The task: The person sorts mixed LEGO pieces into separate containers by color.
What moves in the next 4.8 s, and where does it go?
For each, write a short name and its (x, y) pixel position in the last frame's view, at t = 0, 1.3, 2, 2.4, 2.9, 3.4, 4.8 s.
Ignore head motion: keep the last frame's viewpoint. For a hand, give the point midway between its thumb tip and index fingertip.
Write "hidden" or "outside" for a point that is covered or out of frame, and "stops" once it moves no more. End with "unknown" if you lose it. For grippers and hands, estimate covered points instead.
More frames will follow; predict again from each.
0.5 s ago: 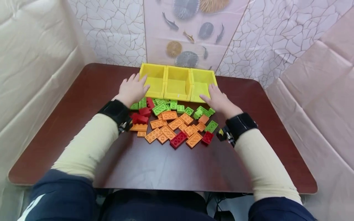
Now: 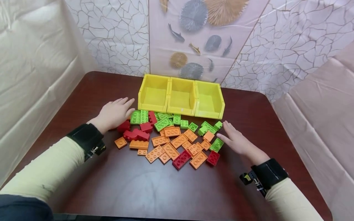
small orange brick: (190, 136) (189, 134) (187, 132) (204, 113) (206, 106) (202, 110) (201, 110)
left hand: (138, 104) (145, 89) stops
right hand: (222, 127) (196, 137) (194, 135) (209, 114) (212, 107) (206, 110) (207, 123)

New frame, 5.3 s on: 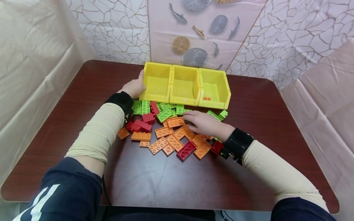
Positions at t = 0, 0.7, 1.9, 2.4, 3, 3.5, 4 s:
orange rectangular brick: (175, 122) (173, 122) (218, 96) (208, 92) (208, 94) stops
right hand: (188, 122) (178, 121) (222, 99) (213, 95) (210, 96) stops

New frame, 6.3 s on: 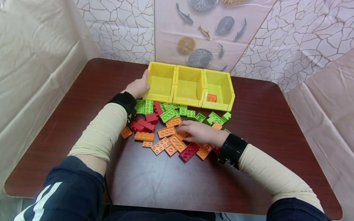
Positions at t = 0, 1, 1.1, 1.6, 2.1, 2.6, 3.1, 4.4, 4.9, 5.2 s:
orange rectangular brick: (183, 134) (212, 103) (216, 99) (216, 92) (211, 93) (212, 96) stops
right hand: (183, 136) (210, 105) (214, 100) (217, 94) (212, 96) (211, 95) (215, 103) (207, 152) (205, 152) (206, 149)

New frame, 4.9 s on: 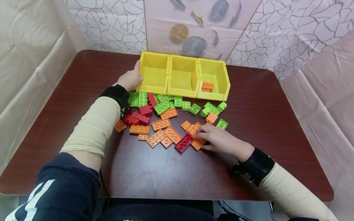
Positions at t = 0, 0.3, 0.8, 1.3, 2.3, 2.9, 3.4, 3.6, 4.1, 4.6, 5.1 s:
orange rectangular brick: (199, 143) (200, 139) (212, 98) (211, 79) (205, 79) (205, 81) stops
orange studded brick: (194, 130) (194, 130) (194, 130) (194, 130) (194, 130) (194, 130) (194, 130) (194, 130) (194, 130) (196, 119) (201, 113)
right hand: (201, 144) (201, 141) (213, 100) (214, 81) (206, 83) (206, 84) (207, 92) (207, 101) (198, 129) (200, 121) (205, 113)

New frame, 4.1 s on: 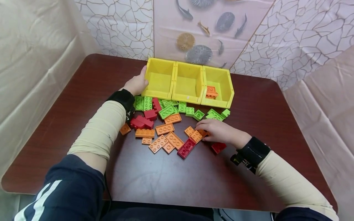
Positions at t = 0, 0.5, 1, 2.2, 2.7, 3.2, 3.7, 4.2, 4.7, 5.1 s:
orange studded brick: (198, 136) (201, 125) (206, 119) (213, 86) stops
right hand: (202, 135) (204, 126) (209, 119) (217, 87) (216, 88) (215, 88) (215, 88) (212, 100) (189, 116) (174, 138)

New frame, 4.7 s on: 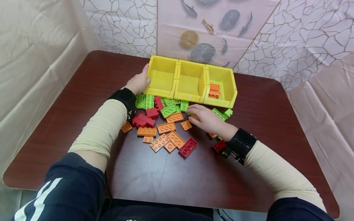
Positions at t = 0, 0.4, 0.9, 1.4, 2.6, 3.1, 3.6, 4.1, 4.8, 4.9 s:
orange rectangular brick: (176, 139) (174, 138) (175, 139) (178, 138) (217, 96) (219, 83) (212, 81) hidden hidden hidden
right hand: (191, 115) (175, 137) (176, 139) (178, 139) (218, 98) (221, 85) (214, 82) (211, 83) (212, 85) (213, 85)

